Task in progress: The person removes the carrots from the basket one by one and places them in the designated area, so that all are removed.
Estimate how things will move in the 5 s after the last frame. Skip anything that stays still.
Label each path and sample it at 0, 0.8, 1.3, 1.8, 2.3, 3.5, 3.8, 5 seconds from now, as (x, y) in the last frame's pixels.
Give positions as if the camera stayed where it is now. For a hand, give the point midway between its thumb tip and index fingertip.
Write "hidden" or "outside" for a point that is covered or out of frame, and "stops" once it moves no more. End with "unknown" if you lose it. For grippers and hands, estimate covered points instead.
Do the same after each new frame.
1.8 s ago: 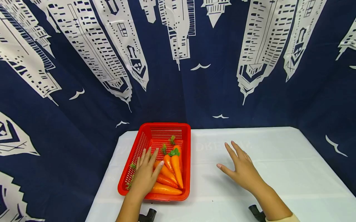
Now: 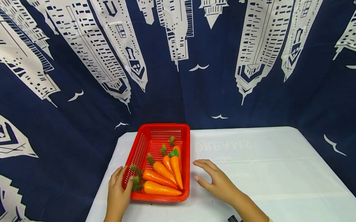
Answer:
left hand: (134, 171) (133, 173) (131, 177) (131, 180) stops
right hand: (197, 171) (186, 173) (175, 179) (168, 180) (164, 182) (162, 188) (162, 190) (163, 183)

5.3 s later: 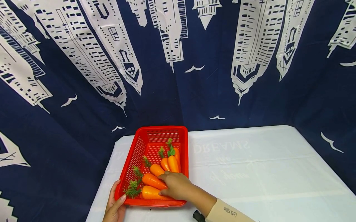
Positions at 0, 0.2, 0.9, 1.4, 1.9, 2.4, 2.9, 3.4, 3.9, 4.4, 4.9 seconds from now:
orange carrot with feathery top: (155, 181) (155, 181) (154, 180) (154, 179) (154, 179) (154, 178) (158, 170) (165, 162) (175, 157) (185, 155) (194, 156)
right hand: (162, 187) (161, 186) (160, 183) (160, 182) (160, 182) (160, 181) (163, 175) (171, 166) (181, 161) (192, 160) (199, 161)

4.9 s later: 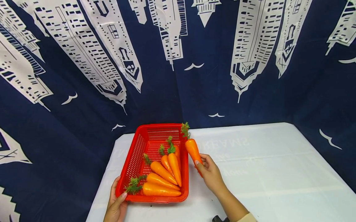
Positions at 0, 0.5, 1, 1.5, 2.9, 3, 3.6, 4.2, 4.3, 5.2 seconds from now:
orange carrot with feathery top: (194, 153) (200, 155) (202, 158) (204, 162) (210, 165) (207, 163) stops
right hand: (199, 158) (204, 159) (207, 163) (211, 167) (217, 166) (218, 165) (211, 162) (201, 164) (199, 164) (183, 164)

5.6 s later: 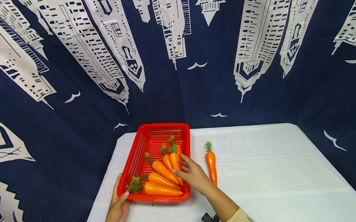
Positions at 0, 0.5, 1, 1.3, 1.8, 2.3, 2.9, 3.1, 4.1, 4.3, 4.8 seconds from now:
orange carrot with broad green leaves: (177, 166) (177, 166) (177, 166) (177, 166) (175, 168) (172, 170) (170, 175) (168, 177) (166, 178) (165, 178) (164, 173)
right hand: (180, 161) (175, 158) (173, 155) (171, 154) (170, 152) (166, 157) (162, 165) (161, 168) (159, 169) (159, 169) (161, 164)

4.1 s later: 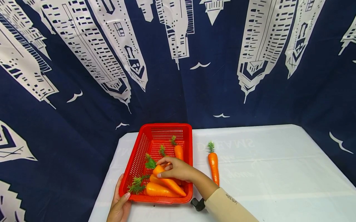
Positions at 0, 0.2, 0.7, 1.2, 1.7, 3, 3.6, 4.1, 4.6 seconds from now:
orange carrot with broad green leaves: (169, 181) (169, 180) (167, 175) (169, 169) (173, 163) (199, 160) (210, 163) (218, 164) (222, 166)
right hand: (161, 170) (161, 170) (163, 164) (167, 157) (175, 148) (203, 145) (214, 149) (222, 151) (227, 153)

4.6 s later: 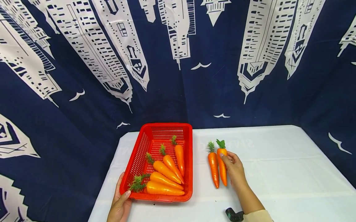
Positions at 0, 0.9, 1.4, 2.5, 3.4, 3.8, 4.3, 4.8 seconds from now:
right hand: (227, 152) (227, 156) (226, 158) (226, 152) (213, 153) (205, 157) (199, 160) (191, 164)

